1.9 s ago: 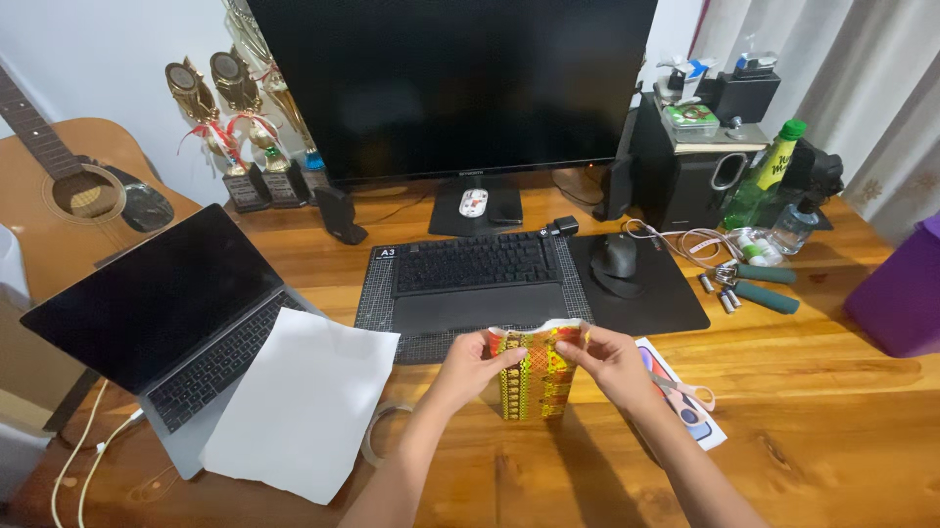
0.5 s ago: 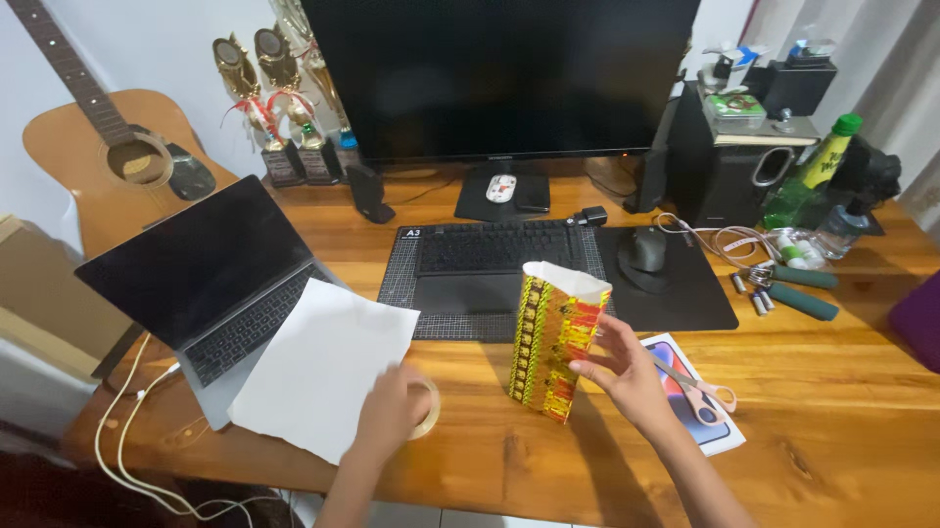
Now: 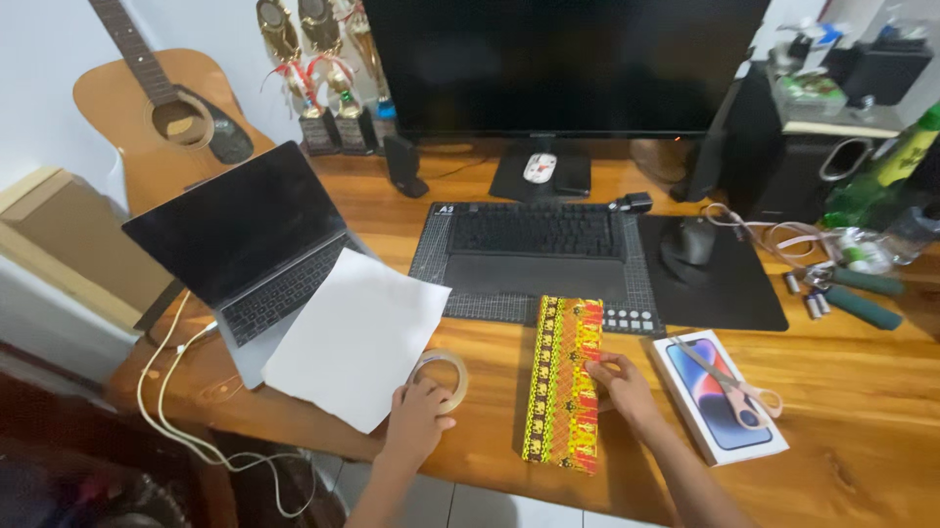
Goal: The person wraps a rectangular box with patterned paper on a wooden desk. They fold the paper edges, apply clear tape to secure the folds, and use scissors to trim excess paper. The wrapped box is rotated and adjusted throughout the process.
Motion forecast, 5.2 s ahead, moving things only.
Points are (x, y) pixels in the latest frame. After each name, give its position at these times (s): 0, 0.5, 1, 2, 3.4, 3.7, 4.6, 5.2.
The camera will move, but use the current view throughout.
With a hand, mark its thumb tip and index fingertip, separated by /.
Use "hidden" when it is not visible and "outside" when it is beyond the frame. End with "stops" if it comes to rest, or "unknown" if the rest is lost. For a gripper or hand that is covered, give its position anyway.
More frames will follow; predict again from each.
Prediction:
roll of clear tape: (438, 381) (446, 372) (481, 338) (489, 377) (519, 376) (516, 373) (506, 363) (504, 364)
pink-handled scissors: (736, 386) (736, 386) (736, 386) (736, 386) (736, 386) (736, 386) (721, 366) (656, 369)
left hand: (451, 423)/(448, 401) (454, 405)/(456, 389) (486, 378)/(486, 358) (502, 383)/(489, 332) (543, 357)/(543, 311) (538, 355)/(543, 311) (523, 342)/(535, 302) (521, 343)/(532, 299)
right hand: (590, 363)/(593, 361) (566, 364)/(573, 346) (524, 337)/(515, 321) (524, 335)/(518, 332) (538, 302)/(541, 299) (613, 291)/(620, 265) (717, 391)/(743, 391) (656, 388)/(647, 363)

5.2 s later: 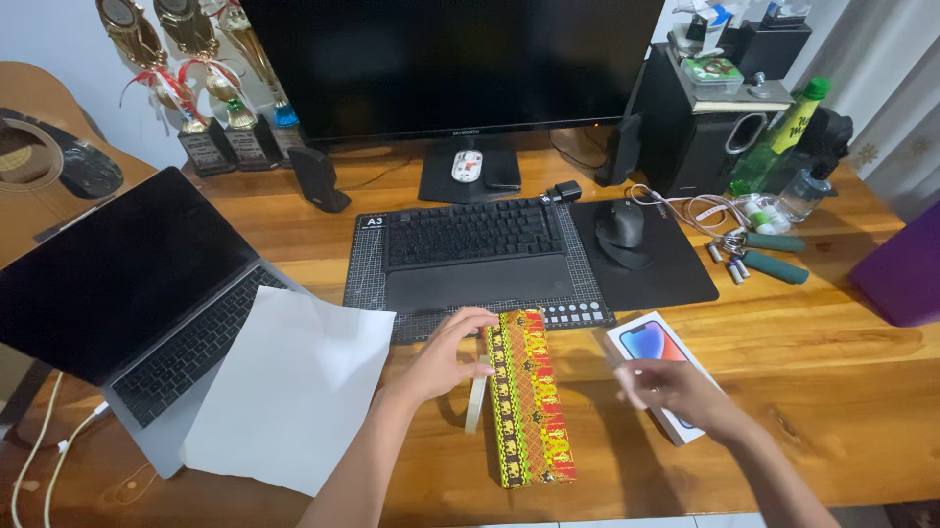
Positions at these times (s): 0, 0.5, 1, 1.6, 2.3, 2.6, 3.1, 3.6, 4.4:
roll of clear tape: (476, 402) (475, 403) (475, 403) (478, 405) (482, 411) (482, 411) (458, 436) (422, 422) (422, 422)
pink-handled scissors: (629, 375) (551, 372) (545, 363) (660, 359) stops
left hand: (491, 376)/(497, 325) (491, 380)/(498, 322) (492, 378)/(499, 321) (494, 382)/(493, 302) (502, 394)/(501, 314) (505, 394)/(502, 315) (493, 426)/(477, 336) (524, 316)/(519, 303) (526, 316)/(519, 313)
right hand: (633, 396)/(618, 369) (568, 406)/(553, 376) (565, 380)/(547, 363) (670, 370)/(674, 356) (510, 331)/(510, 319) (510, 331)/(509, 324) (568, 320)/(571, 323) (527, 416)/(588, 364) (525, 411)/(579, 358)

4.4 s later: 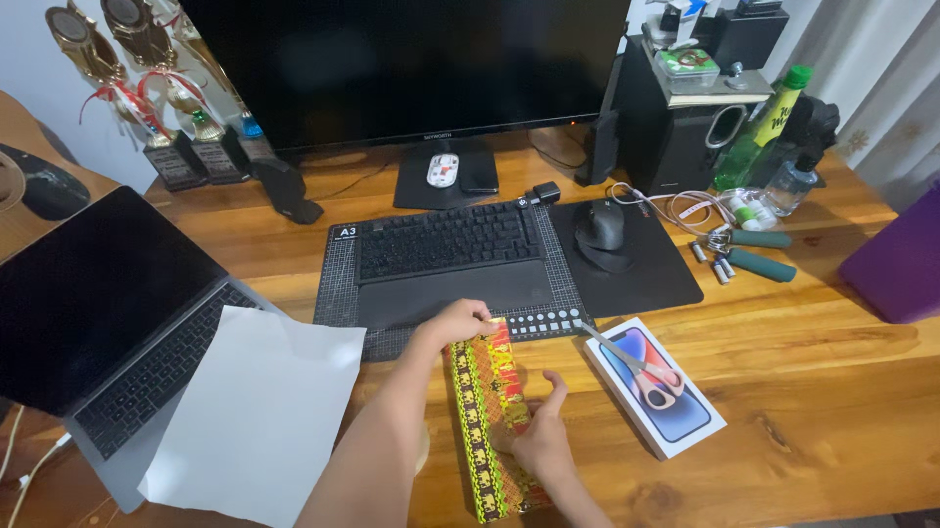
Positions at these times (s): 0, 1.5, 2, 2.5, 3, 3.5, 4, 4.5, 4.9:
box wrapped in red and yellow patterned paper: (489, 414) (483, 411) (512, 412) (522, 409) (524, 408) (521, 406) (516, 404) (502, 402) (492, 404)
left hand: (497, 330)/(490, 325) (443, 406)/(435, 405) (438, 401)/(433, 382) (443, 399)/(437, 398) (444, 383)/(432, 370) (446, 396)/(449, 386) (439, 387)/(437, 380) (437, 384)/(434, 378) (433, 383)/(430, 374)
right hand: (492, 433)/(548, 374) (552, 428)/(529, 359) (470, 419)/(459, 353) (460, 406)/(455, 347) (459, 406)/(461, 339) (459, 403)/(463, 337) (459, 400)/(464, 334) (458, 375)/(456, 367) (458, 389)/(455, 375)

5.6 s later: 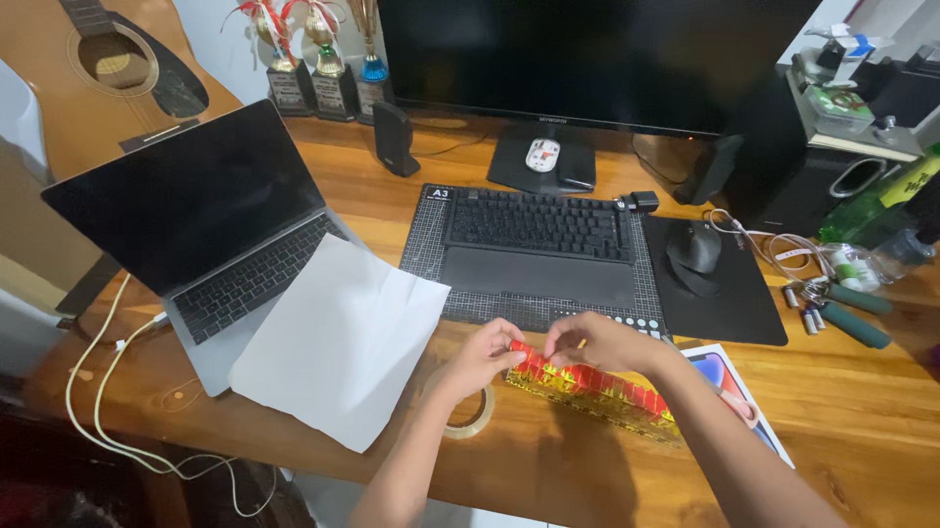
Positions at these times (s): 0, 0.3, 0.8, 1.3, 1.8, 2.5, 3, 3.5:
left hand: (522, 357)/(519, 345) (518, 355)/(515, 344) (517, 350)/(514, 343) (510, 342)/(517, 341) (515, 363)/(514, 344) (514, 363)/(512, 344) (516, 364)/(512, 342) (515, 355)/(504, 342)
right hand: (553, 363)/(551, 357) (541, 360)/(538, 350) (529, 358)/(529, 359) (531, 357)/(527, 359) (527, 355)/(528, 357) (527, 359)/(529, 358) (531, 358)/(529, 354) (540, 368)/(537, 349)

